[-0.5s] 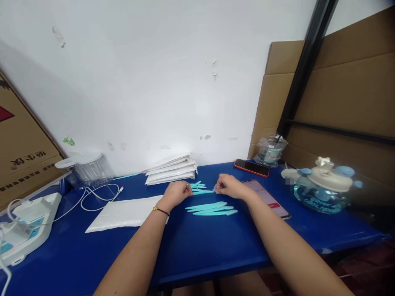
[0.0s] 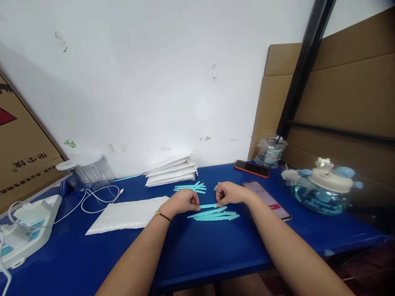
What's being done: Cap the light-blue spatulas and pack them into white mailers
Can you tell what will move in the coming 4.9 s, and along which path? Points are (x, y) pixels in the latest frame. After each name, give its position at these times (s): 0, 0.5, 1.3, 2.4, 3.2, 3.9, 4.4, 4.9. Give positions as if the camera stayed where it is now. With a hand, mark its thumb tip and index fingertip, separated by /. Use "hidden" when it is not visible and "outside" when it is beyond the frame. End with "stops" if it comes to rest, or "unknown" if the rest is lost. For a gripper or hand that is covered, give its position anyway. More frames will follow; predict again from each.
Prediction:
light-blue spatula: (217, 218) (217, 218) (217, 218) (217, 218) (208, 186) (201, 180) (202, 180) (205, 186)
light-blue spatula: (207, 212) (207, 212) (190, 190) hidden hidden hidden hidden hidden
light-blue spatula: (207, 206) (187, 190) hidden hidden hidden hidden hidden hidden
clear plastic cap: (234, 217) (234, 217) (234, 217) (234, 217) (218, 183) (220, 175) (217, 173) (215, 183)
clear plastic cap: hidden (231, 214) (231, 214) (225, 187) hidden hidden hidden hidden
clear plastic cap: (222, 208) (222, 208) (222, 185) hidden hidden hidden hidden hidden
clear plastic cap: (218, 204) (221, 185) hidden hidden hidden hidden hidden hidden
left hand: (200, 210)/(198, 207) (190, 193)/(187, 189) (192, 195)/(189, 189) (203, 204)/(201, 198) (203, 192)/(202, 191) (195, 183)/(193, 187) (196, 183)/(193, 188) (200, 191)/(198, 195)
right hand: (219, 208)/(220, 204) (222, 188)/(223, 188) (223, 185)/(224, 186) (225, 189)/(224, 189) (219, 183)/(217, 183) (224, 173)/(222, 174) (223, 175)/(221, 174) (218, 185)/(215, 184)

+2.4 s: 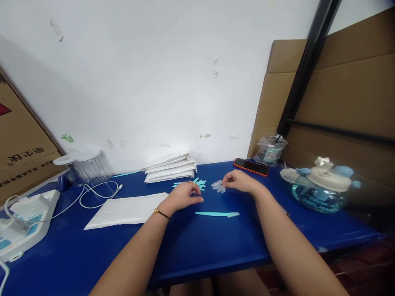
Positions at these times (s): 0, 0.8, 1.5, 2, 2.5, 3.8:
light-blue spatula: (217, 214) (207, 183) (200, 176) (201, 177) (204, 183) (206, 210)
clear plastic cap: (233, 215) (217, 180) (219, 172) (216, 170) (214, 180) (220, 216)
left hand: (202, 201)/(199, 195) (202, 189)/(201, 188) (194, 180)/(191, 184) (195, 180)/(192, 185) (199, 188)/(197, 191) (194, 185)/(192, 187)
right hand: (223, 186)/(223, 187) (218, 181)/(216, 180) (223, 171)/(221, 172) (222, 172)/(220, 171) (218, 182)/(214, 181) (214, 178)/(213, 179)

